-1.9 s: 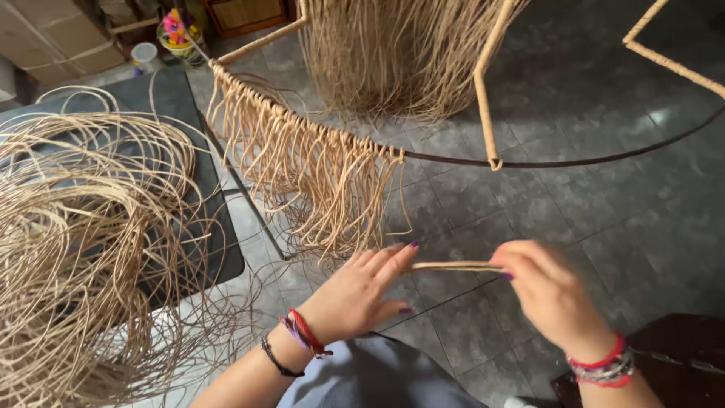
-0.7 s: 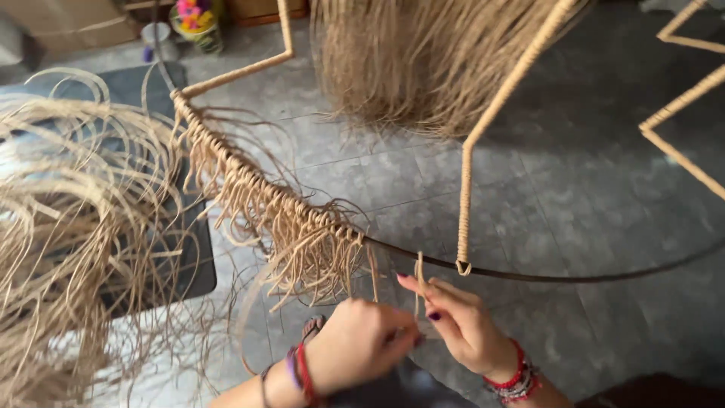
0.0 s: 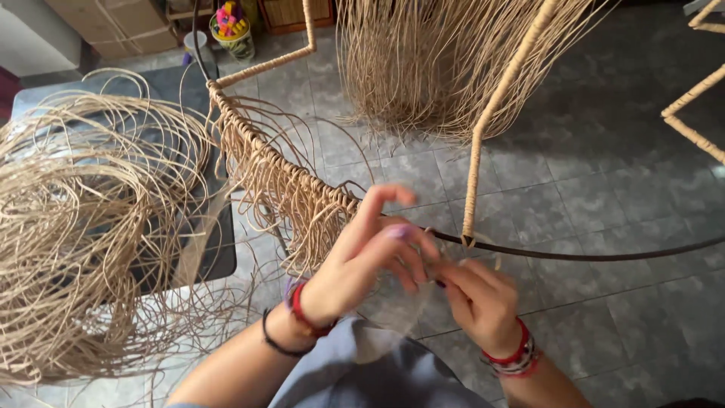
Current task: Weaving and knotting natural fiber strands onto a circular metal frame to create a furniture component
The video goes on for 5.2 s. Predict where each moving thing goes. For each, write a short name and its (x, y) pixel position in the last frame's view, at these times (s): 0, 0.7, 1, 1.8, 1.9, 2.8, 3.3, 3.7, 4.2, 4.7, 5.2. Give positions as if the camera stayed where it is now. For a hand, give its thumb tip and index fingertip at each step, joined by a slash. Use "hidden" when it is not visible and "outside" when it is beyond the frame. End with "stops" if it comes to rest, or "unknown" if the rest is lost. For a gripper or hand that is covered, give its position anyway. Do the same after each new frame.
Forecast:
tan fiber strand: (428, 283) (416, 272) (402, 247) (332, 275) (317, 264) (336, 256) (352, 217) (364, 212) (363, 248) (344, 254) (338, 227)
circular metal frame with fiber fringe: (468, 241) (468, 241) (468, 241) (468, 241) (468, 241) (468, 241) (468, 241) (468, 241) (468, 241) (436, 252) (437, 247)
left hand: (404, 227)/(412, 211) (391, 238)/(418, 205) (269, 188)/(276, 174) (213, 181)/(207, 186) (181, 180)/(144, 148) (289, 216)/(339, 243) (310, 111)/(304, 160) (305, 88)/(306, 135) (310, 295)/(329, 328) (296, 263)/(304, 297) (347, 274)/(350, 271)
right hand: (452, 273)/(435, 271) (426, 264)/(417, 270) (419, 267)/(412, 270) (371, 262)/(363, 255) (359, 260)/(351, 251) (365, 273)/(364, 256) (373, 270)/(358, 264) (385, 272)/(370, 271) (357, 293)/(359, 284) (381, 232)/(378, 226) (384, 228)/(388, 225)

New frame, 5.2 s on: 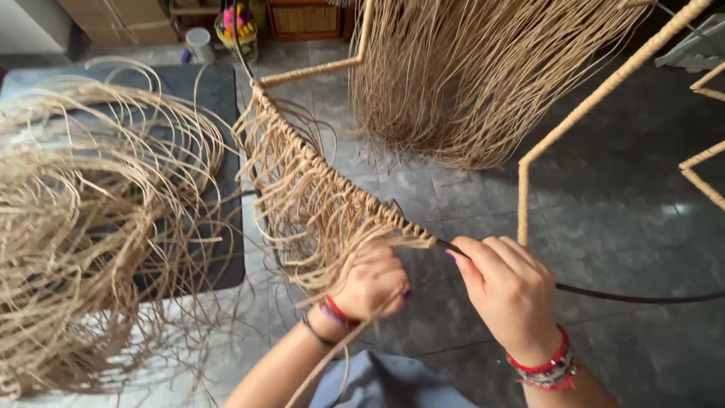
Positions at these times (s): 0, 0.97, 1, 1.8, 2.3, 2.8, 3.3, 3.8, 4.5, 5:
circular metal frame with fiber fringe: (523, 275) (256, 122) stops
left hand: (404, 294)/(398, 289) (170, 342)/(176, 319) (151, 343)/(156, 321) outside outside outside outside outside outside/(21, 224) (11, 269)/(53, 271)
right hand: (453, 250)/(455, 247) (253, 326)/(240, 310) (237, 326)/(225, 311) (55, 227)/(39, 204) (19, 264)/outside outside outside outside/(4, 290) outside (110, 301)/(111, 304)

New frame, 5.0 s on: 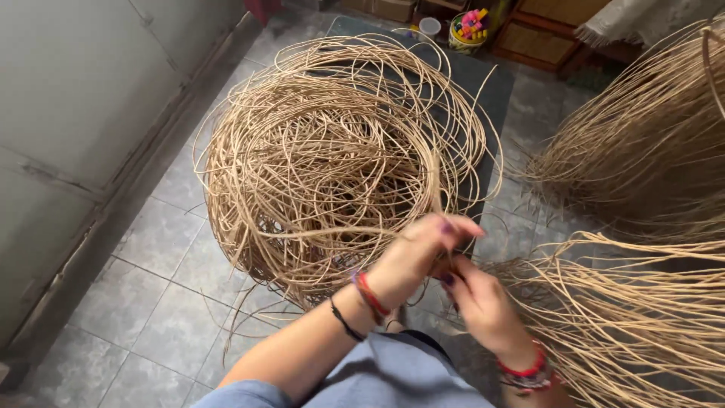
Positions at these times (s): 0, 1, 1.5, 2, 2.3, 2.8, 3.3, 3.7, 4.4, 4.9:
tan fiber strand: (385, 232) (386, 191) (438, 220) (416, 234) (453, 270) (513, 346) outside outside outside outside
left hand: (449, 228)/(468, 244) (441, 195)/(443, 203) (373, 156)/(384, 169) (374, 172)/(397, 192) (426, 216)/(435, 234) (503, 259)/(500, 288) outside outside outside outside
right hand: (451, 278)/(445, 279) (459, 247)/(451, 255) (455, 287)/(441, 285) (479, 317)/(455, 317) (487, 344)/(464, 341) outside outside outside outside outside

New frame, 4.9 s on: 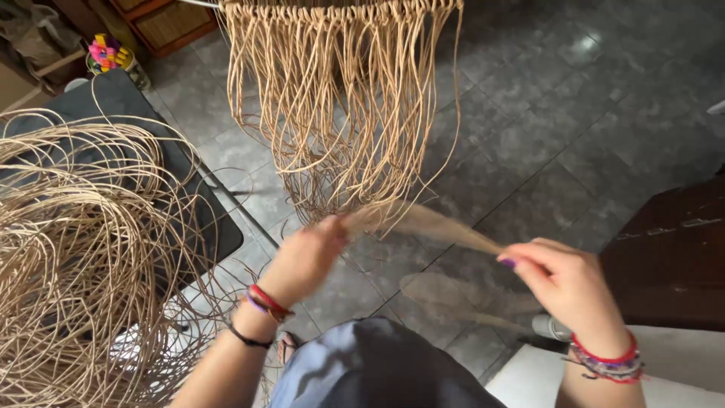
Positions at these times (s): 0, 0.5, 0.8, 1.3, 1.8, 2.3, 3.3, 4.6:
tan fiber strand: (425, 221) (420, 211) (446, 246) (449, 204) (456, 128) (511, 64) (474, 53) (481, 38)
left hand: (340, 240)/(339, 237) (341, 232)/(337, 230) (431, 255)/(423, 257) (460, 216)/(454, 176) (409, 118)/(411, 124) (478, 101)/(478, 87) (482, 82)/(487, 99) (388, 60)/(394, 58)
right hand: (514, 261)/(503, 258) (520, 243)/(509, 245) (468, 244)/(461, 245) (450, 203)/(453, 205) (511, 141)/(507, 148) (561, 23)/(538, 35) (514, 56)/(490, 63) (488, 61)/(478, 83)

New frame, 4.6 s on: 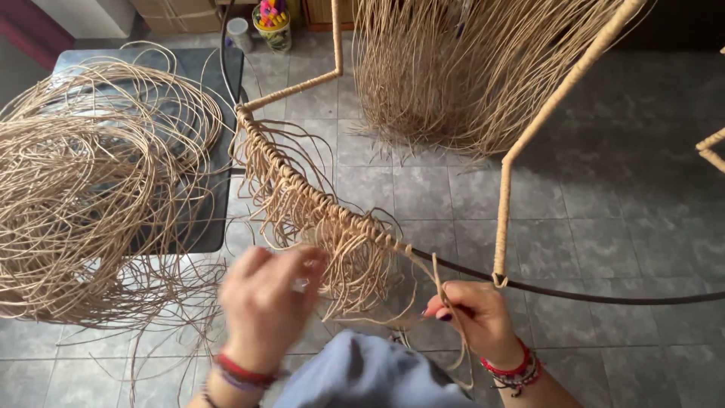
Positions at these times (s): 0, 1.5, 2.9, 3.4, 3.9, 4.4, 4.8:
tan fiber strand: (439, 289) (407, 323) (406, 236) (410, 232) (398, 256) (407, 305) (417, 300)
left hand: (321, 259)/(328, 261) (235, 234)/(303, 230) (397, 196)/(403, 205) (406, 184)/(403, 197) (397, 222)/(397, 219) (386, 342)/(384, 321) (365, 326)/(407, 309)
right hand: (438, 311)/(429, 314) (434, 311)/(420, 311) (421, 306)/(419, 282) (424, 301)/(419, 273) (426, 306)/(412, 275) (417, 315)/(409, 325) (428, 309)/(420, 332)

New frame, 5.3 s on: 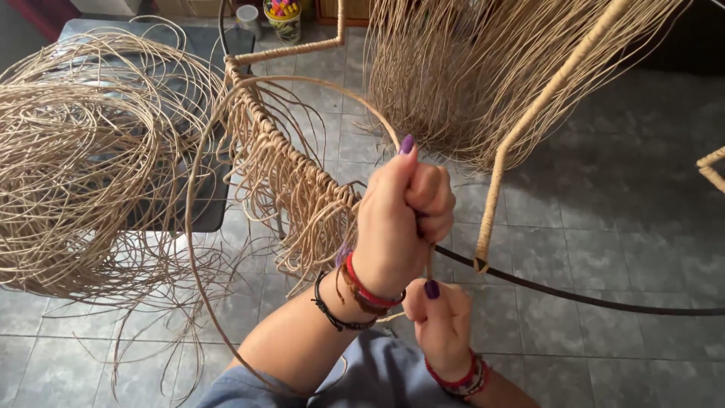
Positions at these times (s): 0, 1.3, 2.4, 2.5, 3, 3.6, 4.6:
tan fiber strand: (428, 258) (432, 254) (394, 276) (371, 252) (414, 290) (359, 241) hidden
circular metal frame with fiber fringe: (480, 265) (480, 265) (466, 277) (470, 271) (468, 238) (407, 167) hidden
left hand: (411, 147)/(400, 203) (410, 150)/(402, 199) (342, 262)/(351, 304) (319, 254)/(335, 294) (400, 251)/(418, 234) (277, 272)/(290, 247) outside
right hand: (431, 283)/(427, 322) (428, 286)/(430, 326) (432, 263)/(433, 267) (439, 253)/(437, 259) (440, 225)/(439, 226) (334, 301)/(317, 275) (39, 206)/(19, 185)

